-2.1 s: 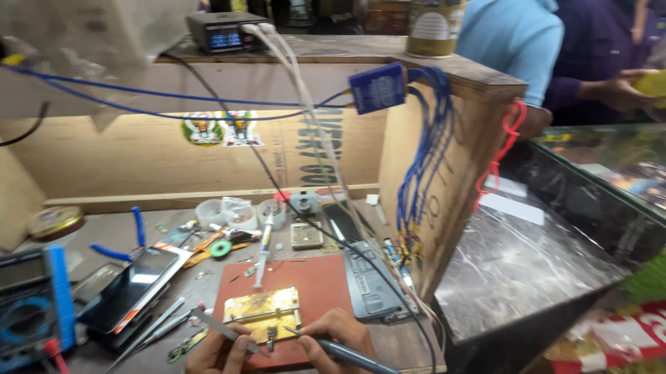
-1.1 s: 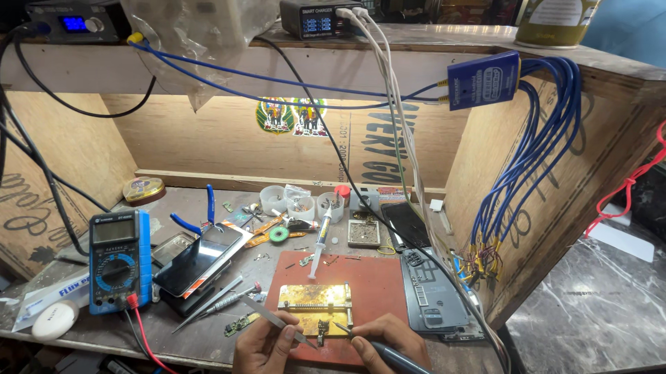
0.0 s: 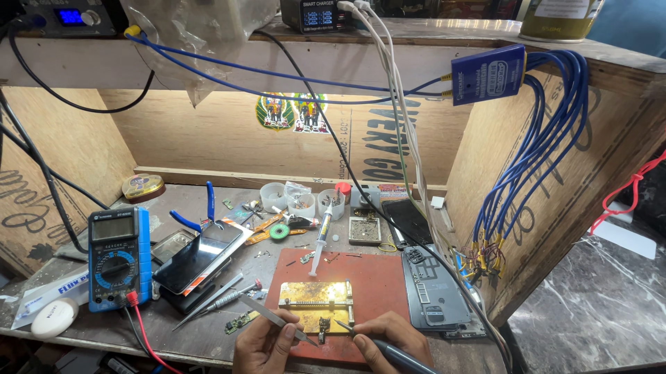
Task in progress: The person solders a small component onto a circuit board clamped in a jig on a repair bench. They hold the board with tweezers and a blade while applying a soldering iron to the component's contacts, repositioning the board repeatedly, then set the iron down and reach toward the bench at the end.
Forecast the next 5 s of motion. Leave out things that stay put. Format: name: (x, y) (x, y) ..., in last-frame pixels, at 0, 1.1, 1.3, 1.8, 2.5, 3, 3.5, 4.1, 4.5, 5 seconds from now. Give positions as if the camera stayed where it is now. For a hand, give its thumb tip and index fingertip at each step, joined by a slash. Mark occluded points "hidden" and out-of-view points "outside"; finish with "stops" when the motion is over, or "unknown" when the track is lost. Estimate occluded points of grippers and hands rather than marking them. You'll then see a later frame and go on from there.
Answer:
grey-blue soldering iron: (406, 362) (410, 357) (415, 358) (420, 362) outside outside outside outside stops
left hand: (290, 325)/(294, 319) (292, 319)/(296, 313) (293, 317)/(297, 312) (294, 323)/(297, 319) (300, 329)/(302, 321) stops
right hand: (359, 337)/(360, 329) (361, 331)/(361, 324) (362, 330)/(362, 324) (365, 340)/(367, 326) (355, 365)/(364, 353) outside/(358, 359) outside/(351, 366) outside/(348, 367) stops

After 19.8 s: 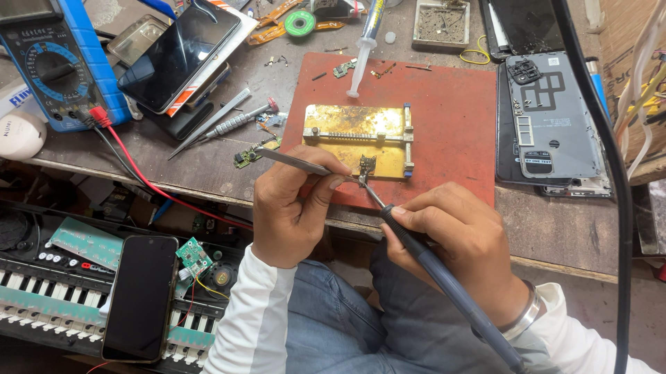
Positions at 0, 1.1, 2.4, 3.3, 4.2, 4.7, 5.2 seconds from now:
grey-blue soldering iron: (445, 282) (447, 280) (447, 280) (448, 277) (507, 204) (514, 183) (509, 181)
right hand: (388, 231)/(402, 217) (389, 229)/(402, 214) (389, 228)/(404, 214) (389, 225)/(403, 208) (430, 198)/(436, 173) (422, 183)/(424, 169) (416, 182)/(418, 167)

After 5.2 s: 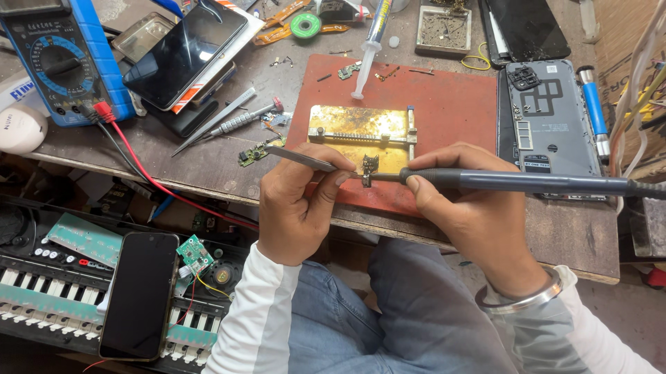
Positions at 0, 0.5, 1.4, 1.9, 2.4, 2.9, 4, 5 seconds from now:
grey-blue soldering iron: (505, 182) (499, 185) (497, 189) (507, 187) (503, 209) (510, 211) (518, 202) (514, 207)
flat metal tweezers: (313, 163) (314, 164) (314, 165) (313, 164) (312, 164) (286, 149) (351, 150) (326, 156)
left hand: (344, 169)/(345, 162) (346, 170)/(346, 163) (347, 170)/(345, 164) (346, 171)/(345, 164) (346, 170)/(345, 163) (317, 165)/(324, 164) (353, 175)/(350, 161) (348, 169)/(342, 168)
right hand: (414, 182)/(416, 167) (411, 184)/(413, 170) (412, 187)/(412, 172) (417, 182)/(418, 170) (419, 187)/(428, 178) (431, 178)/(438, 166) (445, 165)/(450, 154) (440, 171)/(447, 158)

